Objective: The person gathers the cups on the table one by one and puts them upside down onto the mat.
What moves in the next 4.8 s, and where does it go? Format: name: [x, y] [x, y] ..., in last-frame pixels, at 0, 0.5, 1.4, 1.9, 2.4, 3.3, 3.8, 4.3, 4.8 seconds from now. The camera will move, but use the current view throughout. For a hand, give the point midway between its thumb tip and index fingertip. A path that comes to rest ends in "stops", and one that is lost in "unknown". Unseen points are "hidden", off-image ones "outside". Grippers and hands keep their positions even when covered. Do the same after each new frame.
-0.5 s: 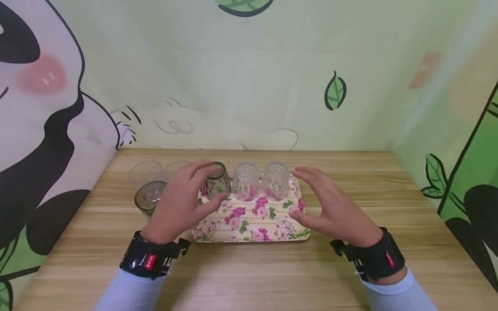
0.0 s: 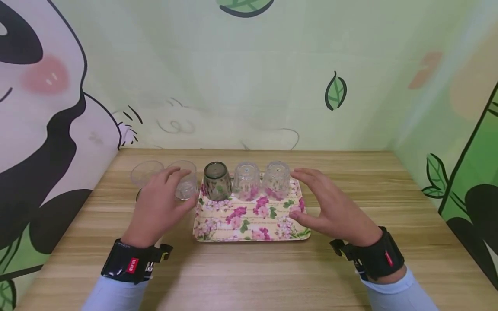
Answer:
smoky gray glass cup: [142, 197] [142, 197] [142, 197] [142, 197] [158, 208] [158, 208] [158, 200] [169, 196] [183, 197]
left hand: [194, 181] [168, 186] [170, 188] [169, 190] [172, 192] [175, 193] [175, 193] [184, 187] [190, 186]

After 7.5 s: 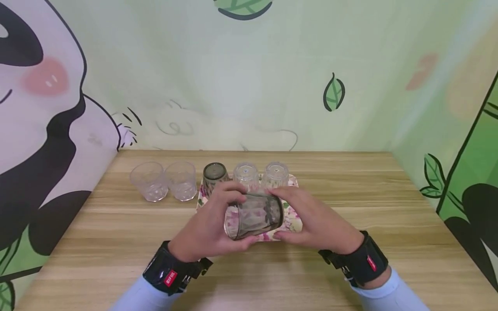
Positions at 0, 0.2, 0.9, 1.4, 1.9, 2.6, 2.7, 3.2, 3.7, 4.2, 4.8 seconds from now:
smoky gray glass cup: [254, 214] [257, 217] [259, 217] [261, 212] [272, 205] [277, 204] [277, 204] [278, 206] [277, 210] stops
left hand: [248, 215] [251, 217] [252, 215] [251, 211] [239, 203] [238, 203] [238, 204] [237, 200] [238, 200] [238, 196] [240, 196]
right hand: [267, 208] [266, 210] [268, 211] [271, 206] [274, 197] [275, 193] [275, 192] [275, 191] [272, 194] [273, 195] [279, 193]

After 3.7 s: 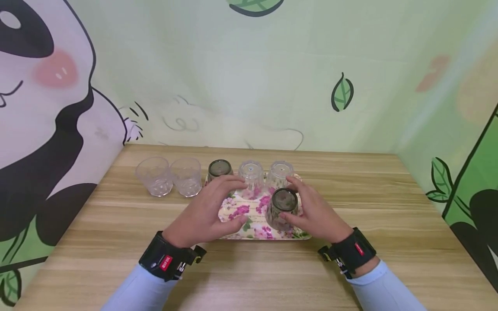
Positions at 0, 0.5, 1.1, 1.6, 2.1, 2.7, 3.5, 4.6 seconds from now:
left hand: [244, 198] [244, 194] [246, 194] [247, 196] [247, 196] [239, 188] [217, 175] [201, 164]

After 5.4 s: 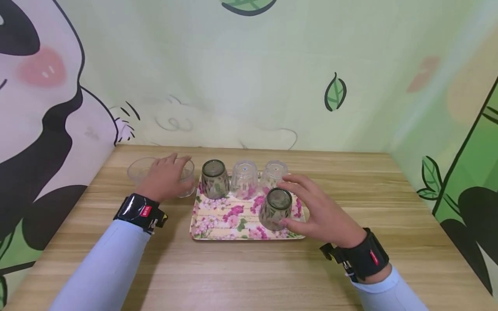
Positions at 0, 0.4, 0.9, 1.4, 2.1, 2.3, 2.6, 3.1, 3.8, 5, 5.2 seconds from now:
clear glass cup: [181, 177] [181, 177] [181, 178] [180, 178] [177, 175] [176, 175] [177, 173] [177, 171] [183, 170] [220, 195] [231, 200]
left hand: [194, 167] [195, 171] [193, 175] [192, 176] [188, 173] [185, 171] [183, 168] [182, 167] [184, 168] [213, 187] [217, 190]

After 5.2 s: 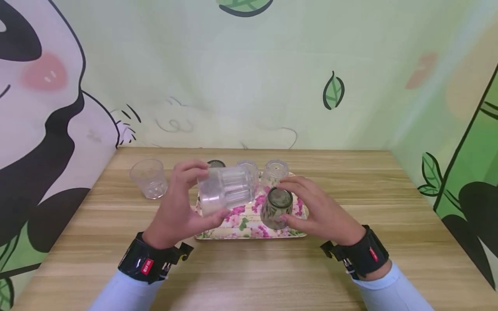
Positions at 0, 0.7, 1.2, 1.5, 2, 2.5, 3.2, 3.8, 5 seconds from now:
clear glass cup: [226, 188] [246, 206] [252, 211] [254, 212] [250, 210] [253, 208] [247, 199] [240, 199] [244, 205]
left hand: [217, 190] [235, 206] [241, 211] [244, 212] [242, 210] [231, 200] [212, 184] [206, 177] [210, 179]
right hand: [274, 199] [269, 205] [265, 209] [264, 211] [262, 208] [262, 204] [250, 194] [233, 188] [235, 191]

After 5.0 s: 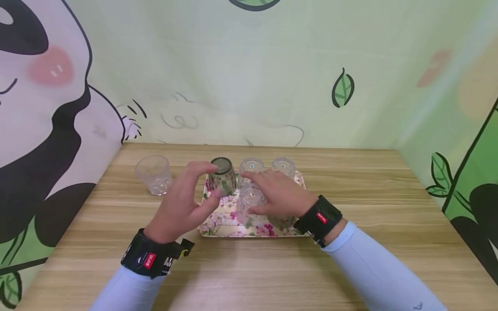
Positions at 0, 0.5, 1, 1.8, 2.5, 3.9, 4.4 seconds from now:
left hand: [218, 178] [223, 181] [229, 181] [234, 184] [236, 188] stops
right hand: [242, 190] [242, 189] [249, 184] [274, 180] [277, 187] stops

